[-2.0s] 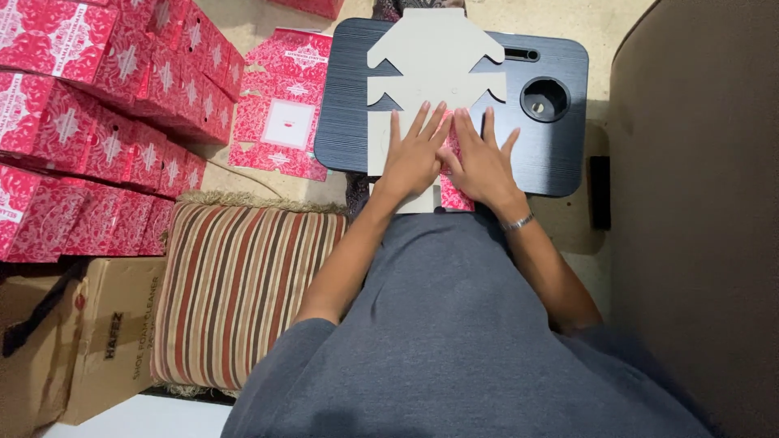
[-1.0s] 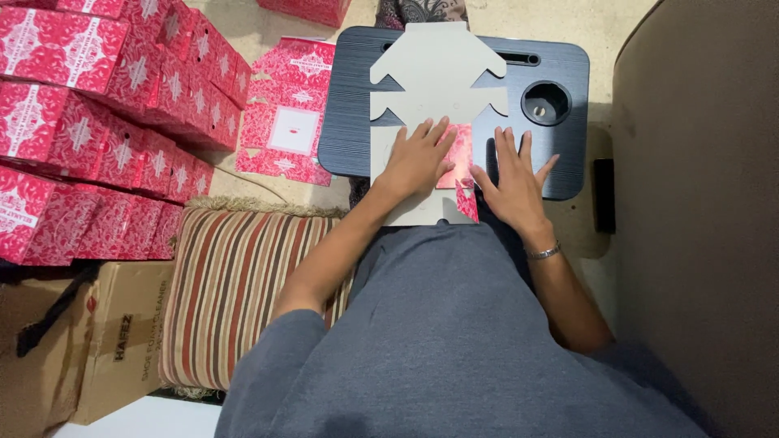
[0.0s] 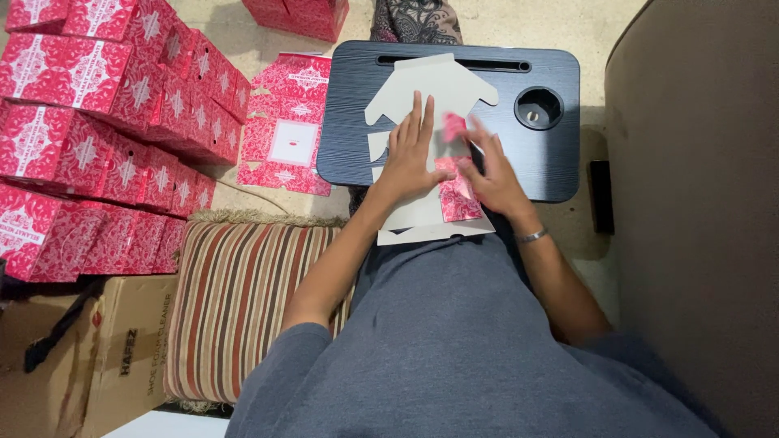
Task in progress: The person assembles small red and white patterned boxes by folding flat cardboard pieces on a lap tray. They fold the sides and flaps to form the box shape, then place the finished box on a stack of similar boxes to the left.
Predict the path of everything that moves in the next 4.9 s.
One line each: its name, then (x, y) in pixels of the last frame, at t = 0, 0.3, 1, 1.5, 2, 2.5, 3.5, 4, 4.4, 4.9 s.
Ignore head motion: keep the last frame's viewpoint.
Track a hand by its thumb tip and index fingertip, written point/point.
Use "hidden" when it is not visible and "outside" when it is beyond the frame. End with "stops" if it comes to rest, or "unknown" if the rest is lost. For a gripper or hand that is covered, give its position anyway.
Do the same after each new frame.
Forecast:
red and white patterned cardboard box: (433, 156) (432, 156) (430, 155) (431, 157) (434, 195) stops
left hand: (463, 177)/(435, 97) (454, 169)/(457, 128) (451, 165)/(453, 127) (457, 166)/(453, 129) (447, 186)/(461, 176) (461, 166)/(465, 136) (467, 168)/(467, 132) (465, 166)/(461, 129) stops
right hand: (455, 163)/(468, 121) (439, 185)/(439, 152) (436, 145)/(451, 111) (451, 179)/(461, 145) (474, 146)/(509, 108) (485, 151)/(516, 116) (462, 180)/(472, 158) (460, 123)/(474, 95) (469, 149)/(469, 118) (471, 180)/(465, 152)

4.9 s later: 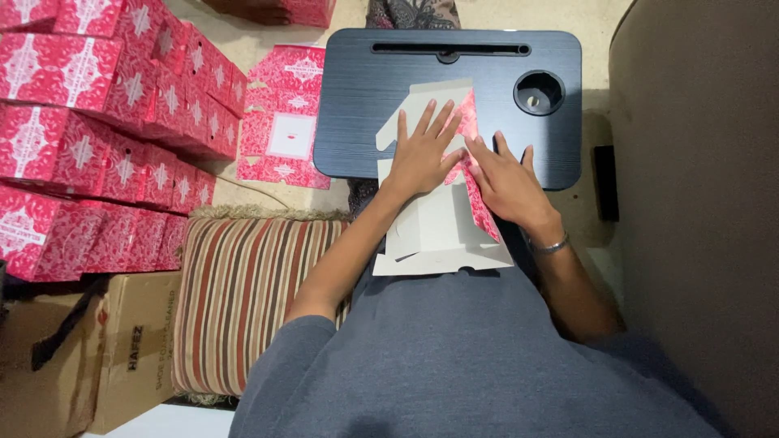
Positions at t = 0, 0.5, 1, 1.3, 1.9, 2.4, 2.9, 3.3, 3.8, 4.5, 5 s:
red and white patterned cardboard box: (438, 185) (437, 171) (425, 149) (424, 141) (412, 152) (422, 145) (417, 146) (417, 145) (422, 148) (432, 157) (431, 159)
left hand: (465, 149)/(461, 114) (461, 131)/(455, 97) (432, 109)/(425, 63) (398, 94)/(375, 60) (392, 72)/(376, 48) (404, 122)/(411, 95) (405, 118)/(401, 91) (407, 85)/(396, 51) (387, 133)/(360, 96) (433, 170)/(427, 134) (442, 188)/(422, 143)
right hand: (471, 169)/(465, 141) (452, 176)/(458, 146) (443, 148)/(449, 116) (444, 138)/(454, 102) (422, 143)/(439, 103) (420, 123)/(411, 85) (422, 125)/(415, 86) (423, 126)/(414, 87) (420, 128)/(418, 92) (428, 140)/(418, 101) (426, 133)/(427, 92)

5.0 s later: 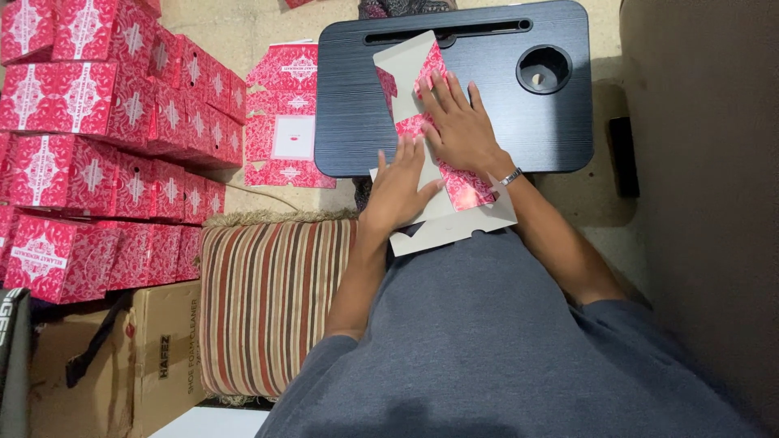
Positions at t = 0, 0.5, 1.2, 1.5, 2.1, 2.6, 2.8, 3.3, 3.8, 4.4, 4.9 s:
red and white patterned cardboard box: (431, 151) (428, 149) (427, 137) (425, 136) (438, 132) (439, 129) (439, 129) (436, 130) (436, 105) (437, 110) (429, 97)
left hand: (444, 180)/(420, 135) (429, 155)/(403, 120) (404, 172)/(357, 136) (412, 174)/(369, 130) (444, 197)/(435, 155) (439, 180)/(413, 134) (437, 180)/(413, 139) (437, 216)/(418, 187) (430, 208)/(429, 177) (407, 216)/(425, 176) (381, 160)/(362, 123)
right hand: (423, 124)/(421, 82) (424, 122)/(421, 82) (432, 110)/(440, 74) (430, 117)/(448, 73) (443, 113)/(435, 85) (435, 145)/(439, 101) (435, 140)/(439, 100) (435, 125)/(437, 90) (434, 96)/(436, 62) (454, 130)/(447, 99) (435, 139)/(435, 95)

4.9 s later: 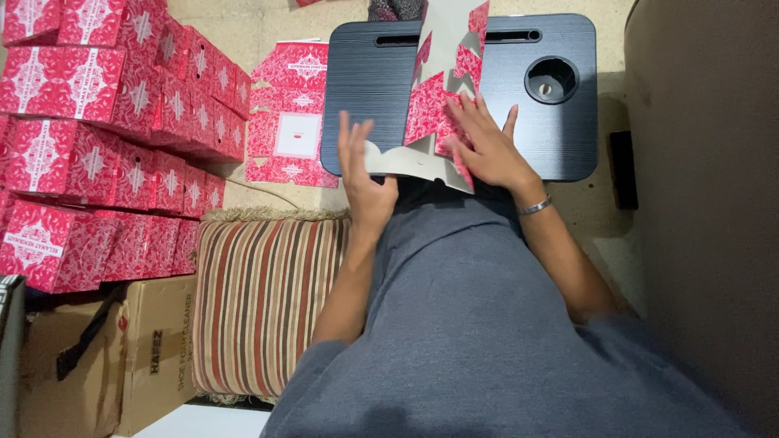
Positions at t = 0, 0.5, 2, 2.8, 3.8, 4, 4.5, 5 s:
red and white patterned cardboard box: (441, 102) (426, 98) (418, 93) (394, 98) (418, 108) (420, 105) (419, 131) (408, 142)
left hand: (390, 162)/(375, 125) (421, 165)/(412, 131) (449, 190)/(415, 147) (431, 185)/(432, 160) (422, 156)/(425, 145) (435, 145)/(432, 141) (446, 131)/(439, 116) (449, 144)/(445, 120)
right hand: (444, 144)/(445, 101) (428, 136)/(425, 100) (421, 145)/(411, 114) (432, 153)/(416, 133) (475, 124)/(488, 107) (484, 115)/(491, 116) (503, 114)/(505, 121) (472, 129)/(478, 128)

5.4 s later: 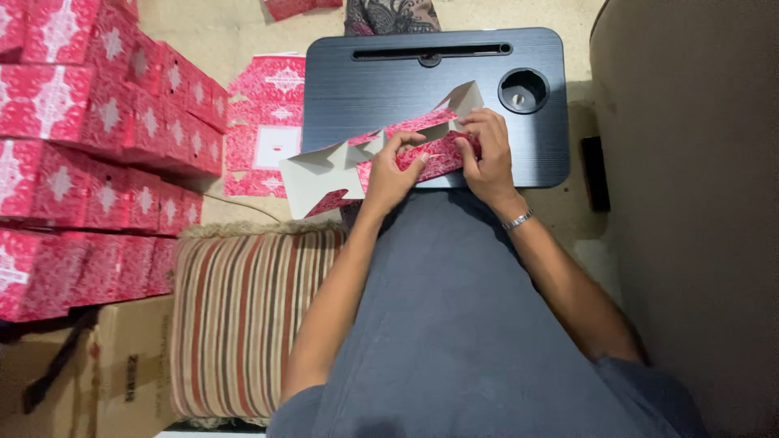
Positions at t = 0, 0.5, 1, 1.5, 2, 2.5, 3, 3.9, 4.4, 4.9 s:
red and white patterned cardboard box: (389, 153) (388, 157) (386, 153) (403, 125) (404, 123) (399, 121) (397, 120) (410, 110) (419, 102) (430, 111)
left hand: (426, 155)/(423, 136) (429, 157)/(425, 140) (432, 161)/(427, 159) (398, 156)/(372, 131) (416, 155)/(397, 129) (418, 158)/(408, 133) (420, 158)/(416, 135) (416, 157)/(403, 129) (405, 148)/(410, 132) (401, 141)/(402, 135)
right hand: (453, 136)/(459, 134) (445, 145)/(448, 138) (437, 156)/(442, 148) (456, 147)/(466, 148) (447, 149)/(458, 152) (445, 153)/(456, 156) (439, 162)/(449, 162) (469, 150)/(467, 129) (434, 184)/(433, 173) (434, 172)/(434, 136)

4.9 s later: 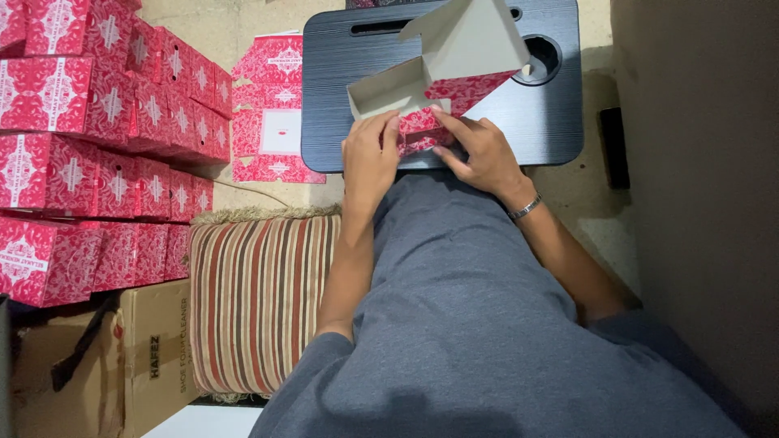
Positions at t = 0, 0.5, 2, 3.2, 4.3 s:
red and white patterned cardboard box: (428, 85) (440, 91) (444, 95) (439, 91) (437, 101)
left hand: (399, 119)/(401, 112) (409, 145)/(412, 134) (412, 144)/(402, 136) (415, 144)/(404, 148) (352, 142)/(348, 113)
right hand: (436, 149)/(433, 112) (446, 145)/(451, 134) (444, 140)/(449, 133) (440, 142)/(438, 122) (461, 136)/(462, 129)

